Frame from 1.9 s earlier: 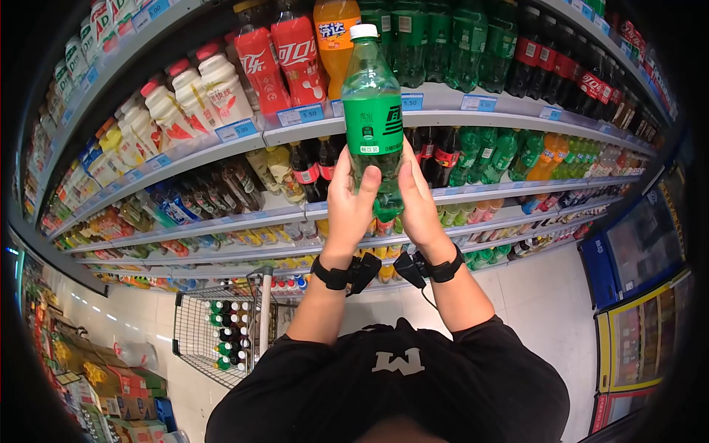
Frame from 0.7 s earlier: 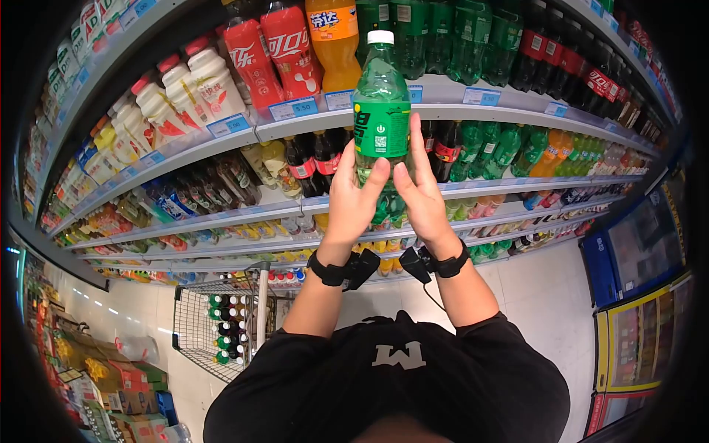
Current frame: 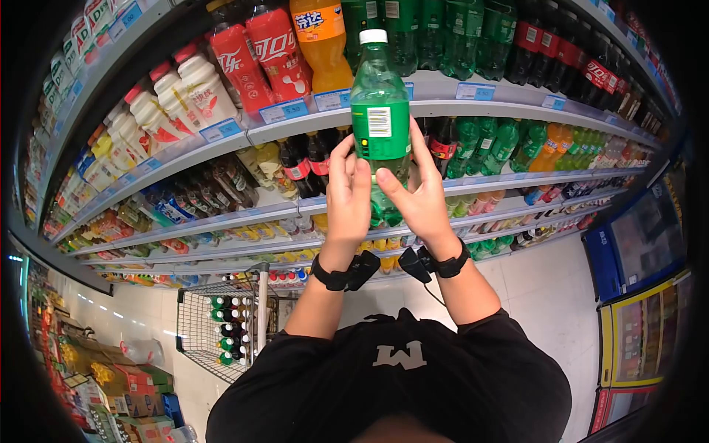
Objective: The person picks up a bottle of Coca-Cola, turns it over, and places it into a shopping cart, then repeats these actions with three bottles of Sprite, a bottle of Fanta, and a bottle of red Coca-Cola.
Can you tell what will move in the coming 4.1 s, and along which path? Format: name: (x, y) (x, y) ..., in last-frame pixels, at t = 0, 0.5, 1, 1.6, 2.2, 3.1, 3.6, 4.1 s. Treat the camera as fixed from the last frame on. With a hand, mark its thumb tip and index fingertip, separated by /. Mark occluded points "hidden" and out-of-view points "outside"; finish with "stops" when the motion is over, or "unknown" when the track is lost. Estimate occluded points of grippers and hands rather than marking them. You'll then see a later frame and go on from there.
green Sprite bottle: (381, 127) (379, 133) (378, 127) (356, 132) (177, 292) (167, 328) (209, 329) (206, 330)
left hand: (369, 159)/(352, 132) (349, 160)/(354, 134) (371, 159)/(353, 136) (363, 168)/(345, 140) (204, 311)/(170, 292) (182, 326)/(170, 324) (220, 333)/(212, 327) (216, 337)/(216, 332)
right hand: (385, 167)/(405, 119) (380, 170)/(393, 128) (394, 161)/(404, 124) (384, 167)/(385, 124) (201, 302)/(180, 267) (159, 328)/(155, 322) (205, 329)/(200, 326) (211, 330)/(202, 327)

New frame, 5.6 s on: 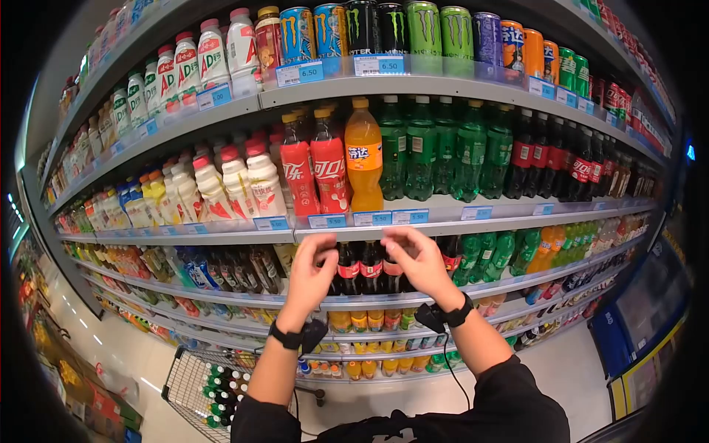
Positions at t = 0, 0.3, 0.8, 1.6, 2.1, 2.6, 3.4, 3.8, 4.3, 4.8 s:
orange Fanta bottle: (363, 158) (363, 158) (367, 154) (382, 147) (374, 199) (359, 231) (367, 238) (366, 245) (361, 247) (368, 246)
left hand: (334, 253)/(332, 237) (362, 203)/(350, 182) (361, 195)/(347, 177) (373, 191)/(355, 163) (375, 245)/(347, 212) (365, 276)/(337, 243) (353, 275)/(346, 256) (345, 275)/(343, 256) (350, 276)/(347, 257) (360, 277)/(350, 254)
right hand: (389, 244)/(386, 232) (382, 184)/(395, 163) (364, 185)/(382, 164) (375, 181)/(398, 149) (378, 228)/(387, 200) (375, 265)/(382, 231) (380, 273)/(376, 249) (380, 277)/(375, 254) (379, 269)/(380, 240) (376, 270)/(389, 238)

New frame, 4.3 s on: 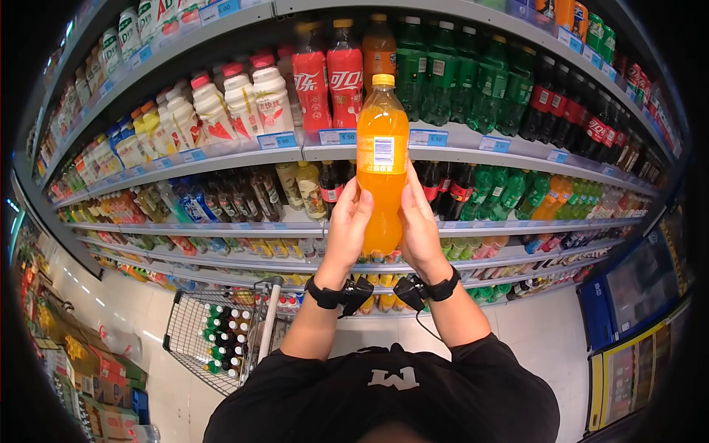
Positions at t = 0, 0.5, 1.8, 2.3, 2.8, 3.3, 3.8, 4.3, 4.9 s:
orange Fanta bottle: (381, 162) (389, 161) (389, 162) (393, 163) (363, 173) (345, 181) (355, 185) (223, 233) (155, 313)
left hand: (369, 192)/(365, 173) (382, 193)/(368, 170) (381, 191)/(378, 168) (387, 189)/(375, 169) (352, 197)/(348, 177) (339, 205)/(326, 191) (350, 209)/(343, 195) (242, 262)/(218, 234) (176, 320)/(159, 311)
right hand: (404, 184)/(402, 155) (401, 186)/(412, 154) (395, 189)/(404, 157) (403, 193)/(413, 161) (385, 198)/(390, 161) (362, 204)/(369, 169) (364, 211)/(373, 175) (238, 255)/(240, 215) (143, 307)/(144, 301)

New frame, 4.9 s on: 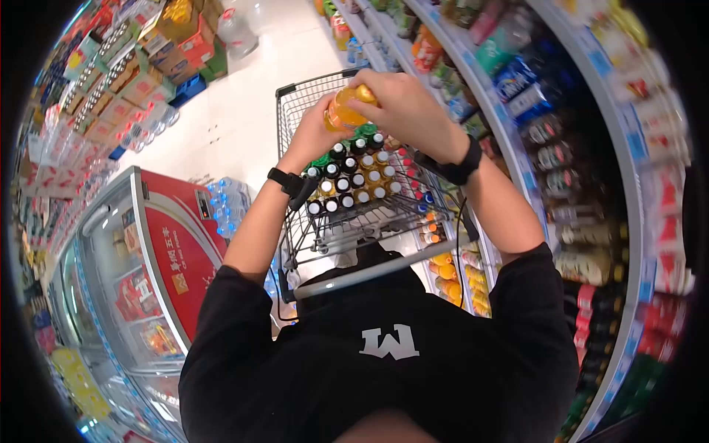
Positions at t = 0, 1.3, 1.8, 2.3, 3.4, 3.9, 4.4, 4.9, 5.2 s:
orange Fanta bottle: (346, 111) (313, 140) (317, 139) (317, 139) (328, 144) (320, 112) (305, 87) (291, 84) (285, 85)
wire shopping cart: (357, 183) (357, 183) (357, 183) (357, 183) (376, 183) (361, 137) (331, 110) (304, 106) (293, 110)
left hand: (354, 137)/(346, 101) (311, 136)/(314, 141) (289, 126)/(295, 127) (283, 225)/(287, 223) (372, 276)/(355, 271) (353, 223)/(330, 215) (285, 183)/(279, 178) (239, 181)/(236, 178) (210, 180)/(209, 174)
right hand: (353, 103)/(362, 93) (312, 140)/(311, 131) (335, 132)/(331, 119) (464, 225)/(473, 202) (443, 245)/(444, 236) (423, 200)/(424, 190) (371, 175)/(372, 161) (340, 179)/(321, 164) (333, 194)/(327, 180)

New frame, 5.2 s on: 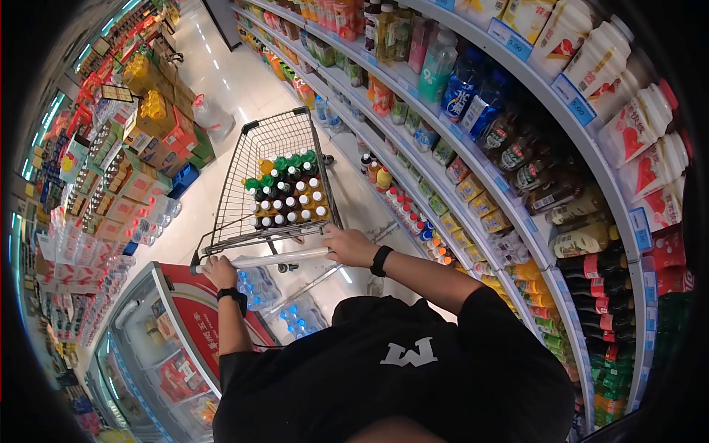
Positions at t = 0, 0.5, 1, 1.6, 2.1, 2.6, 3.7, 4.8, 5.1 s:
orange Fanta bottle: (267, 167) (258, 176) (257, 181) (273, 189) stops
red Coca-Cola bottle with yellow cap: (671, 292) (671, 292) (671, 292) (671, 292) hidden hidden (636, 309) (632, 325) (635, 327)
wire shopping cart: (279, 190) (267, 205) (263, 210) (290, 205) stops
left hand: (226, 265)/(224, 260) (259, 272)/(240, 274) (245, 284)/(229, 284) (498, 239)/(500, 232) (665, 300)/(679, 276) (670, 290)/(680, 274) (628, 319)/(626, 307) (617, 347)/(628, 316) (621, 348)/(627, 328)
right hand: (332, 255)/(324, 245) (320, 279)/(301, 274) (433, 264)/(429, 255) (587, 318)/(591, 305) unknown

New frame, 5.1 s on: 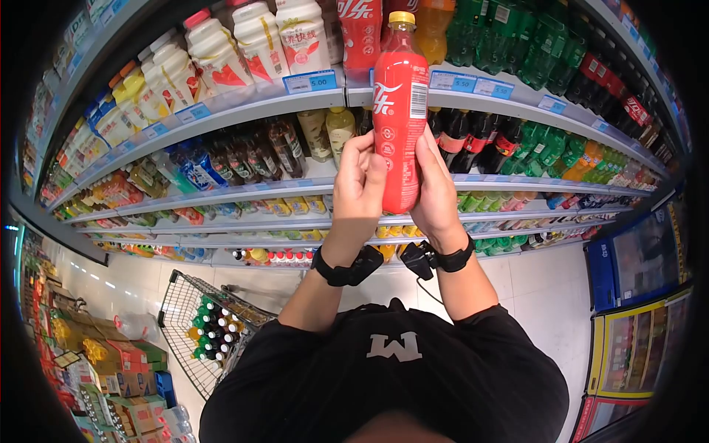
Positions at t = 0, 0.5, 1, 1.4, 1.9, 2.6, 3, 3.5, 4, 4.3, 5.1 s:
red Coca-Cola bottle with yellow cap: (400, 117) (383, 112) (381, 113) (376, 118) (373, 123) (365, 131) (297, 166) (163, 265) (139, 336) (136, 345) (148, 347)
left hand: (383, 153)/(378, 135) (359, 144)/(362, 128) (366, 146)/(358, 126) (361, 148)/(361, 130) (342, 148)/(347, 133) (349, 159)/(358, 144) (299, 200)/(279, 186) (183, 288)/(153, 276) (162, 338)/(138, 335) (156, 343)/(139, 346) (158, 340)/(152, 347)
right hand: (424, 136)/(410, 110) (407, 140)/(400, 108) (400, 137)/(397, 106) (394, 142)/(389, 116) (397, 147)/(394, 112) (374, 169)/(386, 120) (326, 174)/(305, 163) (176, 271)/(164, 255) (138, 346)/(114, 326) (138, 351)/(123, 344) (142, 349)/(139, 349)

